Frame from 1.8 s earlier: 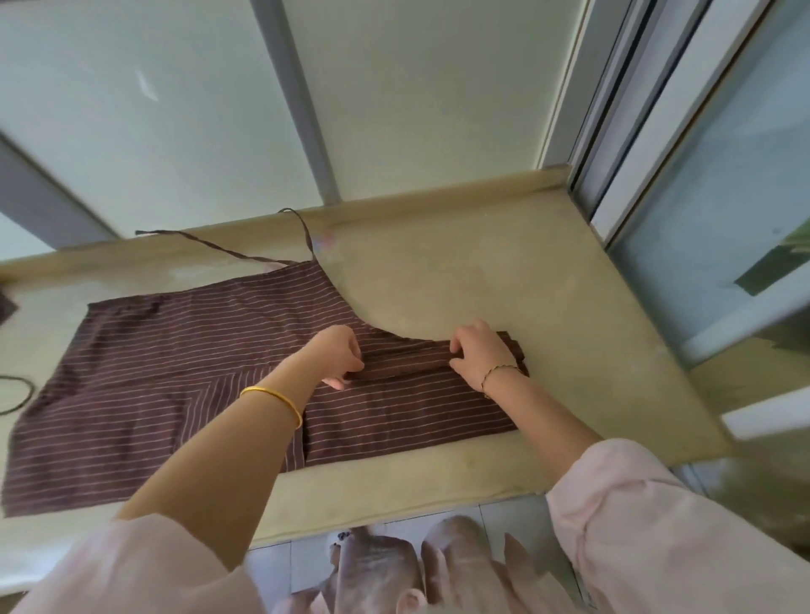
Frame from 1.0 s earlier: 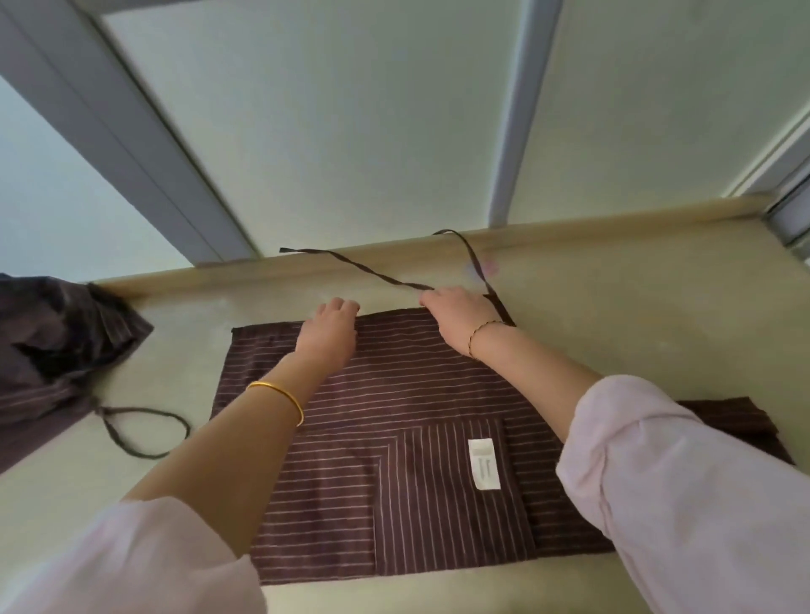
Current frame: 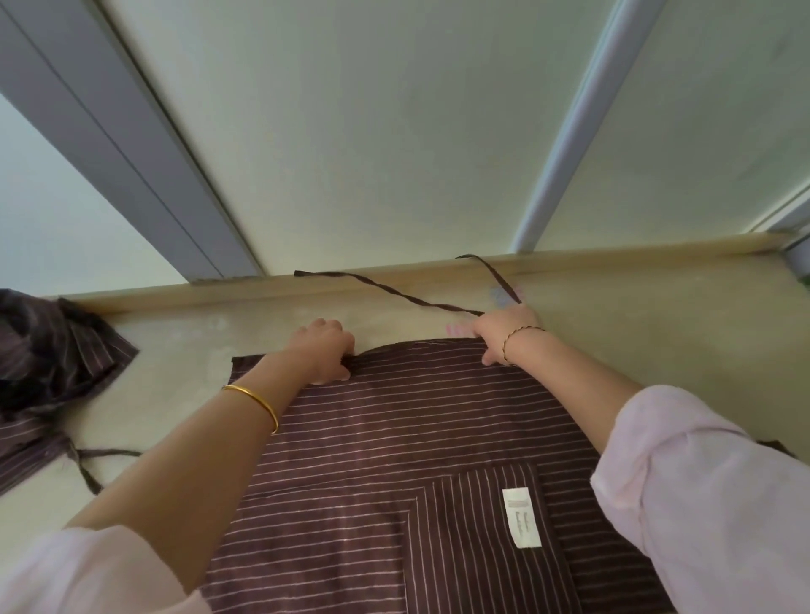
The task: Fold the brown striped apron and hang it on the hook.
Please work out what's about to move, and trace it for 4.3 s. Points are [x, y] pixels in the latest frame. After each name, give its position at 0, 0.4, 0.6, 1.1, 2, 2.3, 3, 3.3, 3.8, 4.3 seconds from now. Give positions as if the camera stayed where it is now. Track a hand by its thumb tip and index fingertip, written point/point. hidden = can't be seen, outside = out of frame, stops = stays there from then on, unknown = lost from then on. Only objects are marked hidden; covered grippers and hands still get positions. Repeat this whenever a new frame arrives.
brown striped apron: [430, 481] [454, 415] [479, 443] [499, 439] [507, 448] [520, 449] [557, 472] [662, 466] [663, 454] [495, 463]
left hand: [351, 367]/[351, 351] [357, 325]/[355, 314] [324, 434]/[341, 427] [513, 519]/[517, 471] [419, 432]/[425, 416] [279, 436]/[245, 422] [399, 367]/[396, 375] [689, 356]/[681, 377] [566, 410]/[556, 389] [459, 433]/[443, 442]
right hand: [481, 354]/[476, 334] [548, 307]/[536, 308] [564, 413]/[555, 415] [623, 526]/[611, 485] [502, 463]/[492, 433] [465, 484]/[467, 416] [414, 526]/[440, 425] [591, 452]/[581, 459] [651, 480]/[660, 480] [547, 422]/[547, 423]

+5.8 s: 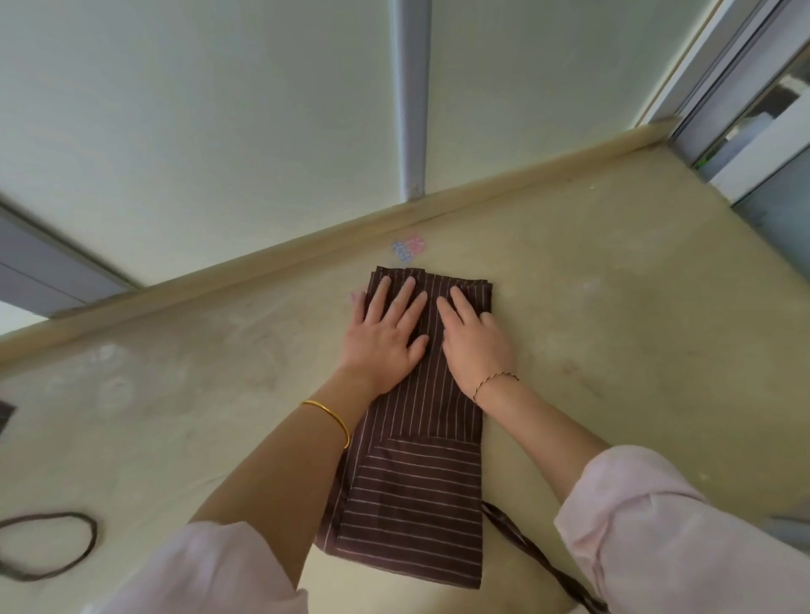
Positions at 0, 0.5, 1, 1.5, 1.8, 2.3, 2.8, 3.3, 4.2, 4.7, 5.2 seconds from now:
brown striped apron: [418, 411] [413, 412] [419, 416] [417, 421] [419, 419] [416, 490] [401, 421] [400, 419] [407, 421] [409, 420] [384, 351]
left hand: [427, 332]/[420, 288] [344, 354]/[344, 363] [352, 502]/[347, 510] [326, 498]/[329, 469] [382, 571]/[386, 532] [431, 593]/[452, 585] [330, 397]/[352, 413] [404, 390]/[382, 340] [370, 373]/[358, 341] [372, 375]/[357, 339] [361, 376]/[365, 345]
right hand: [446, 329]/[442, 290] [453, 345]/[446, 300] [412, 436]/[413, 390] [411, 440]/[411, 394] [460, 416]/[429, 407] [460, 462]/[442, 479] [430, 395]/[441, 373] [430, 395]/[444, 373] [411, 369]/[413, 332] [407, 359]/[398, 339] [430, 372]/[431, 363]

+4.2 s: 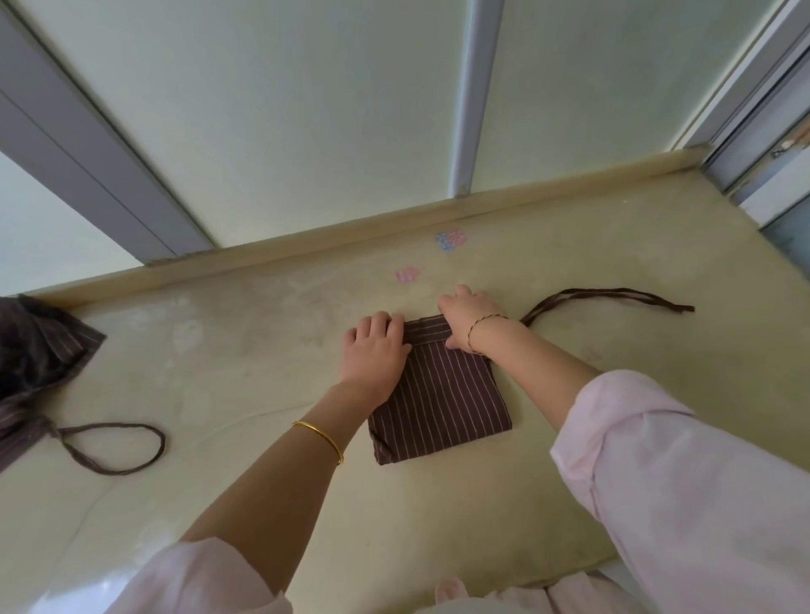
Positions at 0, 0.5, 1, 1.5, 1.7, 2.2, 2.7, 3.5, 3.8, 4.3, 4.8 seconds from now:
brown striped apron: [437, 387] [439, 385] [427, 314] [447, 408] [444, 401] [436, 395] [436, 404] [544, 391] [546, 378] [523, 340] [522, 335]
left hand: [409, 339]/[400, 312] [410, 341]/[398, 310] [404, 334]/[410, 308] [432, 406]/[426, 405] [421, 385]/[411, 387] [403, 379]/[381, 380] [422, 369]/[427, 329] [531, 351]/[546, 352] [553, 335]/[570, 343] [564, 287]/[558, 294] [564, 287]/[536, 297]
right hand: [444, 342]/[449, 311] [443, 330]/[436, 312] [465, 336]/[467, 327] [481, 392]/[480, 377] [473, 367]/[477, 361] [461, 349]/[484, 347] [452, 361]/[455, 340] [583, 297]/[580, 294] [581, 264]/[584, 260] [551, 275]/[551, 261] [516, 291]/[521, 302]

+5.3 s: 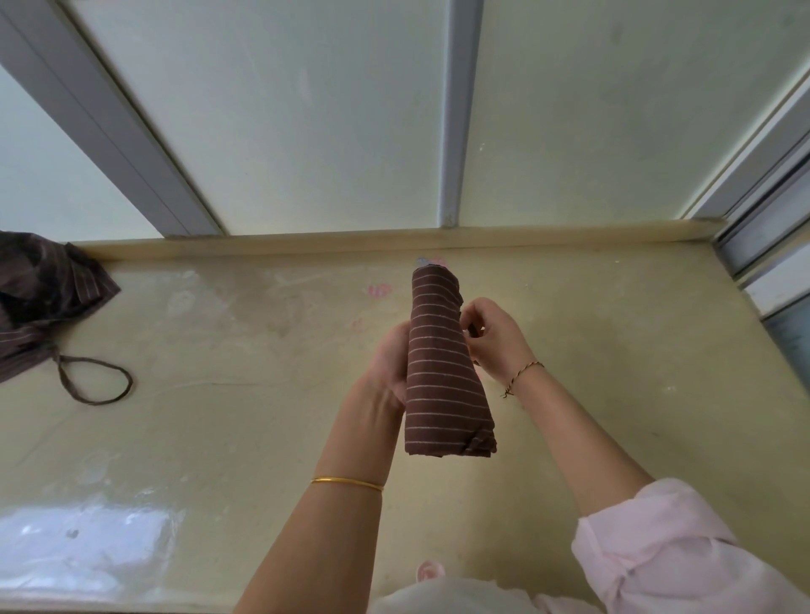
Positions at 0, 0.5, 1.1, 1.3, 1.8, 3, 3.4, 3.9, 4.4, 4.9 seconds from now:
brown striped apron: [444, 363] [448, 349] [454, 295] [462, 294] [473, 333] [453, 402] stops
left hand: [477, 319]/[454, 338] [413, 334]/[420, 328] [415, 295]/[421, 300] [422, 293]/[425, 291] [443, 327]/[451, 324] [468, 378]/[459, 379] [473, 368]/[480, 376] [480, 381]/[487, 374] [482, 377]/[475, 379] [478, 367]/[478, 379]
right hand: [452, 332]/[461, 326] [483, 297]/[482, 320] [425, 337]/[418, 360] [442, 338]/[438, 359] [461, 338]/[440, 356] [481, 370]/[490, 389] [482, 364]/[487, 383] [491, 377]/[490, 394] [485, 379]/[480, 372] [487, 378]/[493, 386]

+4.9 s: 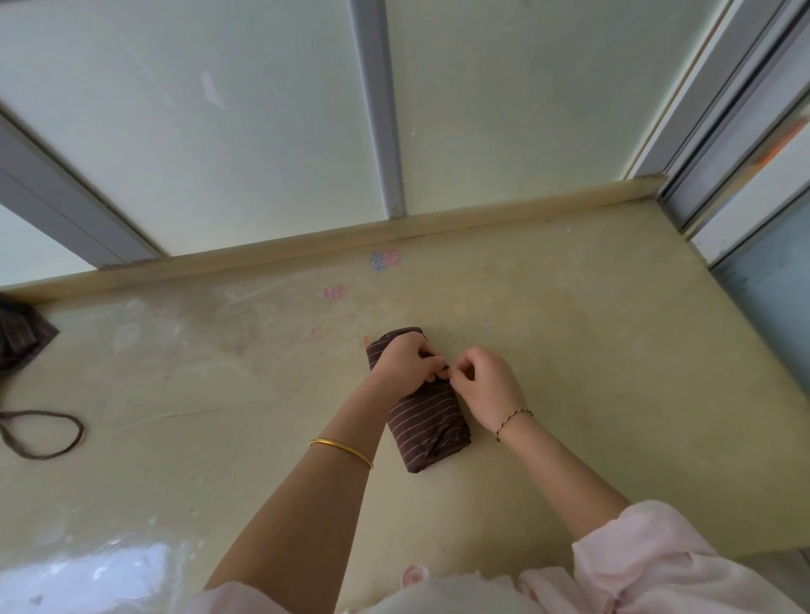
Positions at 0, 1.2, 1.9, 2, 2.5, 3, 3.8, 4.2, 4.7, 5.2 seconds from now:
left hand: [441, 358]/[442, 369] [427, 406]/[435, 377] [433, 369]/[432, 370] [435, 366]/[435, 371] [443, 370]/[431, 372] [446, 367]/[440, 381] [459, 366]/[454, 366] [449, 368]/[450, 364] [448, 360]/[453, 370] [442, 372]/[444, 366]
right hand: [451, 367]/[458, 374] [455, 364]/[440, 357] [448, 367]/[442, 369] [446, 368]/[448, 371] [458, 360]/[459, 374] [457, 360]/[460, 374] [467, 359]/[458, 372] [457, 366]/[444, 359] [457, 365]/[451, 367] [456, 370]/[447, 360]

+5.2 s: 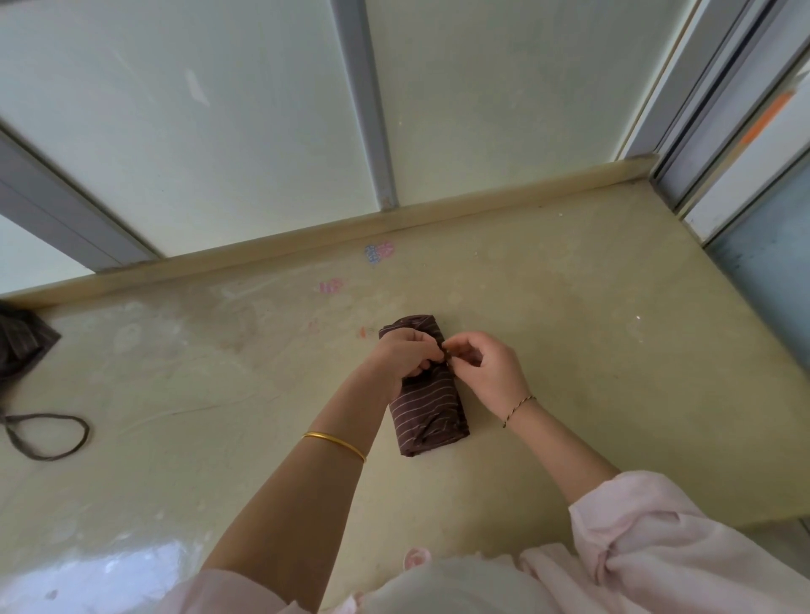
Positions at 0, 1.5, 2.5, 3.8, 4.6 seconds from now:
left hand: [438, 360]/[439, 354] [431, 353]/[431, 348] [409, 340]/[403, 329] unknown
right hand: [452, 357]/[443, 347] [437, 356]/[432, 353] [429, 358]/[435, 351] unknown

